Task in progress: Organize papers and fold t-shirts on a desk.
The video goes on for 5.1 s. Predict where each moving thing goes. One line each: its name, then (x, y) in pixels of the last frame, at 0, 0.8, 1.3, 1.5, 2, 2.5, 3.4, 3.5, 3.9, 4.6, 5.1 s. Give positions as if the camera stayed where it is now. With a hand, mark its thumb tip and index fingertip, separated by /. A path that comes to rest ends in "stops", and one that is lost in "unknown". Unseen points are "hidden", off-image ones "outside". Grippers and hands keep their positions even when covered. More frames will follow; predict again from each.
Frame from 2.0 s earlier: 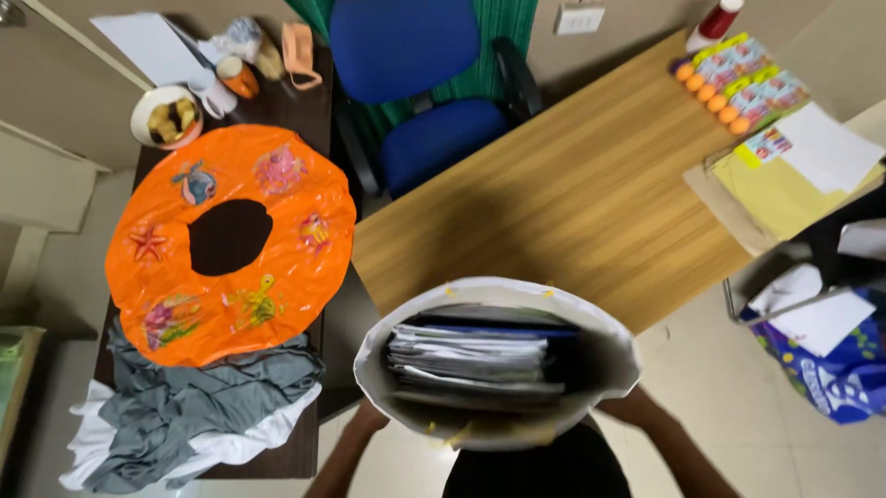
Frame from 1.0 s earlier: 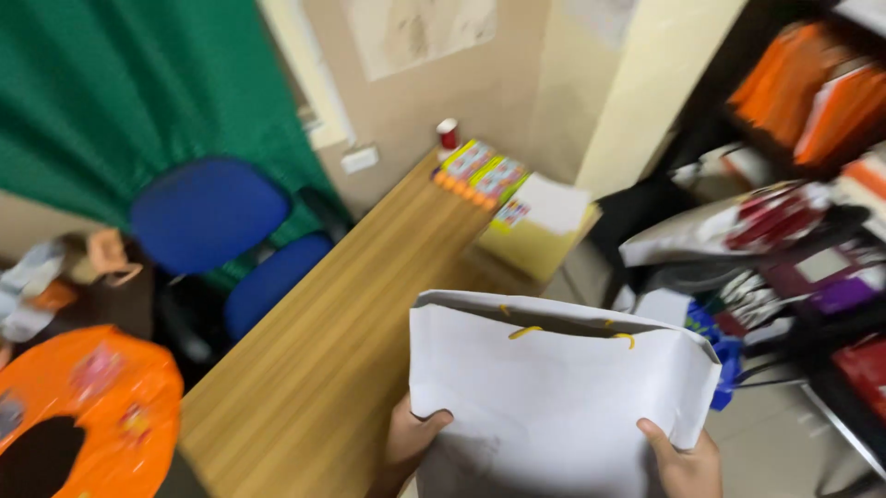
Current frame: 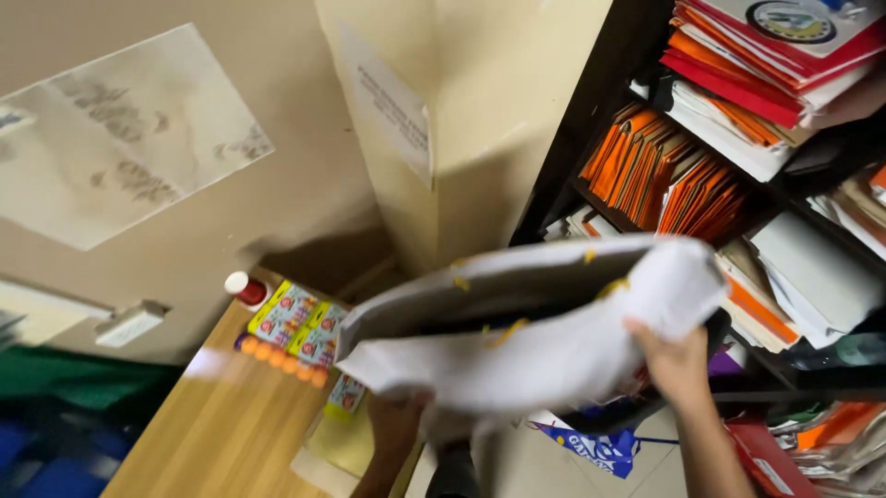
white paper bag with yellow handles: (526, 339) (570, 177) (608, 157) stops
white paper bag with red contents: (615, 275) (615, 275) (625, 360) (618, 358) (601, 341) (546, 275) (586, 269) stops
left hand: (427, 397)/(424, 394) (493, 261)/(481, 268) (573, 372)/(562, 343) (596, 397)/(580, 351) (576, 370)/(568, 379) (518, 296)/(522, 303) outside outside outside outside outside
right hand: (629, 325)/(639, 311) (589, 215)/(592, 198) (665, 279)/(655, 268) (725, 318)/(728, 302) (683, 285)/(692, 285) (619, 246)/(614, 247) (584, 445)/(558, 424) outside outside outside outside

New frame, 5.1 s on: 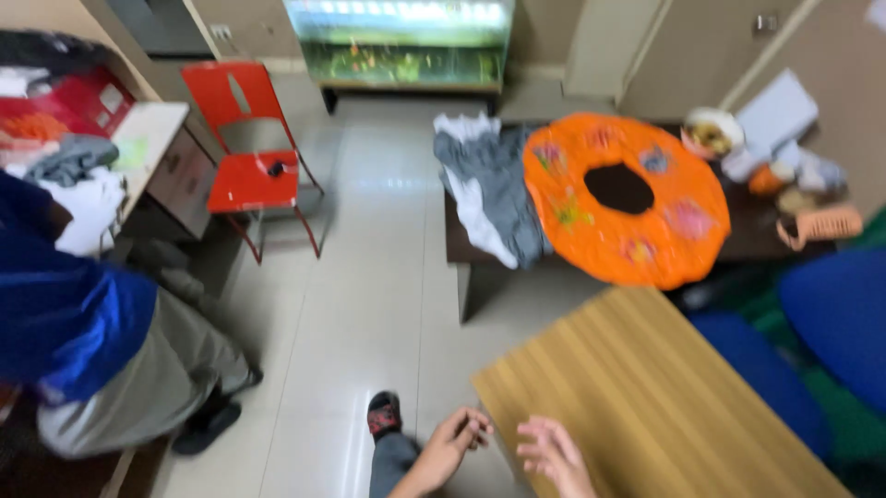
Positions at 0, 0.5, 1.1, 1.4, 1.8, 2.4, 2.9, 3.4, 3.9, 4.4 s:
gray t-shirt: (498, 187) (498, 187) (498, 187) (479, 179) (479, 156) (481, 202) (389, 398) (586, 434) (653, 429) (651, 419)
left hand: (477, 425)/(485, 428) (399, 277)/(404, 283) (414, 230)/(418, 236) (422, 188)/(426, 194) (446, 159)/(448, 134) (484, 128)/(506, 114) (415, 256)/(418, 261) (635, 282)/(650, 283) (573, 378)/(600, 370) (558, 344)/(573, 322)
right hand: (544, 434)/(533, 420) (446, 339)/(439, 333) (467, 208)/(479, 200) (470, 198)/(481, 202) (504, 165)/(510, 168) (469, 269)/(487, 295) outside outside outside outside

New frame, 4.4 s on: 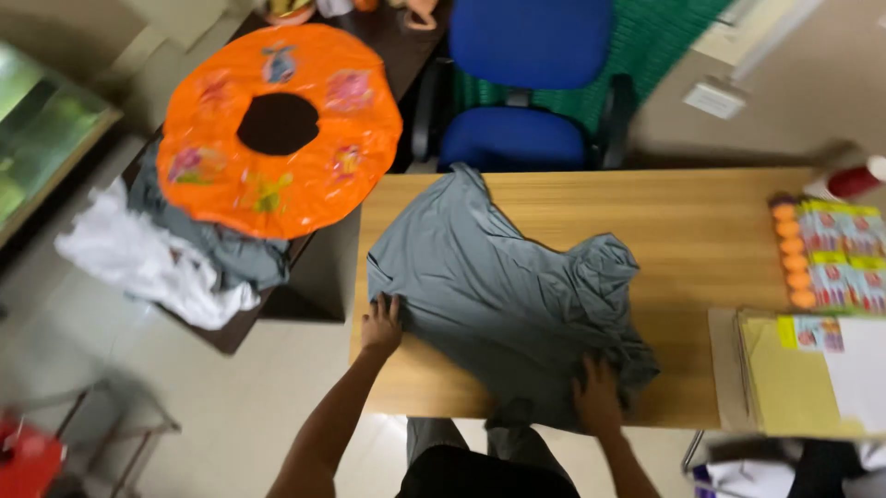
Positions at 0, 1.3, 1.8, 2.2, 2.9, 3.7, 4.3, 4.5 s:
gray t-shirt: (509, 302) (513, 353) (523, 218) (509, 68) (506, 248) (505, 277) (507, 286) (506, 297)
left hand: (403, 320)/(394, 292) (410, 368)/(423, 347) (327, 120)/(339, 104) (275, 11)/outside (396, 320)/(403, 301) (378, 378)/(383, 368) (368, 406)/(376, 396) (369, 419)/(378, 411)

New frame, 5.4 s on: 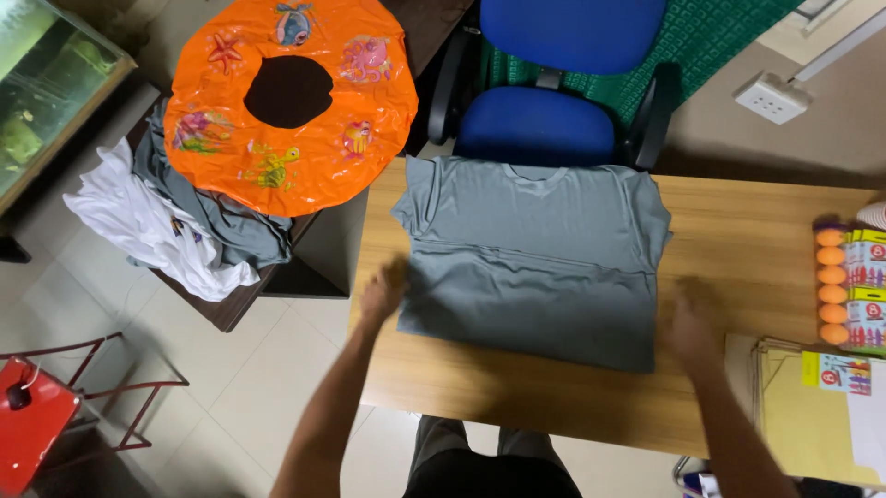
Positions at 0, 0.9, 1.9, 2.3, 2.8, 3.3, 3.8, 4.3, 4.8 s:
gray t-shirt: (532, 263) (547, 266) (556, 177) (611, 272) (650, 339) (635, 293) (591, 75) (604, 134) (537, 239)
left hand: (406, 285)/(389, 264) (446, 317)/(449, 313) (429, 261)/(417, 250) (505, 260)/(497, 246) (542, 310)/(535, 285) (352, 270)/(357, 250) outside (381, 157)/(391, 156) (409, 291)/(417, 289)
right hand: (661, 313)/(672, 293) (479, 324)/(456, 290) (817, 266)/(848, 163) (782, 381)/(788, 285) (786, 404)/(804, 349) unknown

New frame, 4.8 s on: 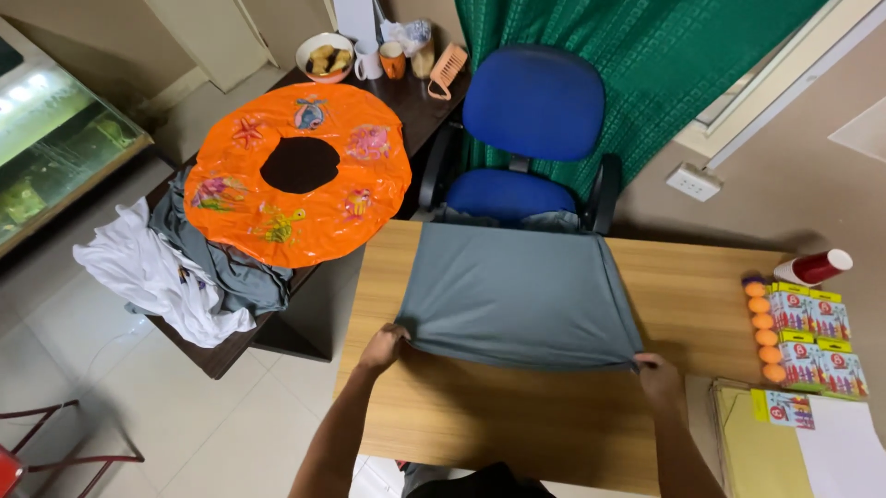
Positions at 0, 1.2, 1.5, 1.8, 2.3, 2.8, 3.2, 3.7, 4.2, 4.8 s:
gray t-shirt: (519, 293) (508, 211) (509, 273) (505, 301) (498, 330) (500, 341) (499, 346) (499, 350) (504, 346) (511, 306)
left hand: (400, 339)/(407, 337) (363, 210)/(353, 204) (390, 309)/(385, 307) (379, 347)/(380, 342) (365, 391)/(355, 388) (359, 418)/(352, 413) (351, 442)/(360, 434) (351, 450)/(357, 442) (349, 430)/(351, 425) (393, 344)/(370, 331)
right hand: (641, 362)/(634, 358) (659, 224)/(658, 214) (646, 325)/(639, 320) (632, 373)/(627, 368) (619, 439)/(625, 438) (621, 464)/(627, 460) (626, 481)/(622, 470) (631, 491)/(628, 480) (660, 492)/(663, 476) (617, 383)/(637, 373)

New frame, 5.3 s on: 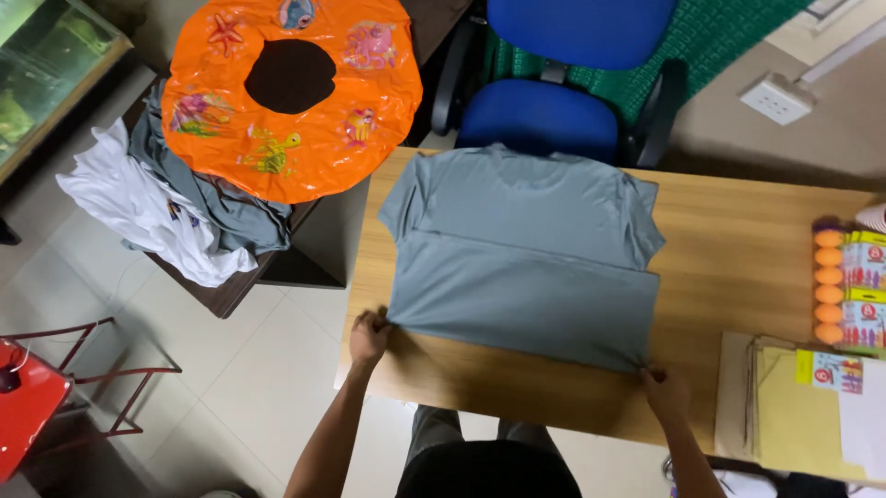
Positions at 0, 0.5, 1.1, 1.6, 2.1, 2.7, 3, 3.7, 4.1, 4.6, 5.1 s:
gray t-shirt: (523, 256) (516, 285) (521, 281) (520, 287) (518, 291) (519, 282) (518, 282) (520, 294) (514, 292) (523, 300) (525, 286)
left hand: (390, 326)/(381, 326) (399, 304)/(389, 294) (415, 275)/(401, 261) (379, 368)/(386, 365) (379, 317)/(381, 315) (402, 292)/(400, 274) (430, 346)/(416, 315) (424, 344)/(412, 313) (425, 238)/(409, 211) (428, 231)/(408, 204) (450, 224)/(435, 193)
right hand: (641, 368)/(652, 370) (643, 331)/(653, 322) (651, 312)/(659, 308) (691, 409)/(687, 412) (670, 361)/(669, 362) (648, 310)/(655, 296) (590, 358)/(605, 329) (611, 350)/(634, 329) (624, 242)/(647, 226) (696, 250)/(712, 251) (613, 234)/(632, 209)

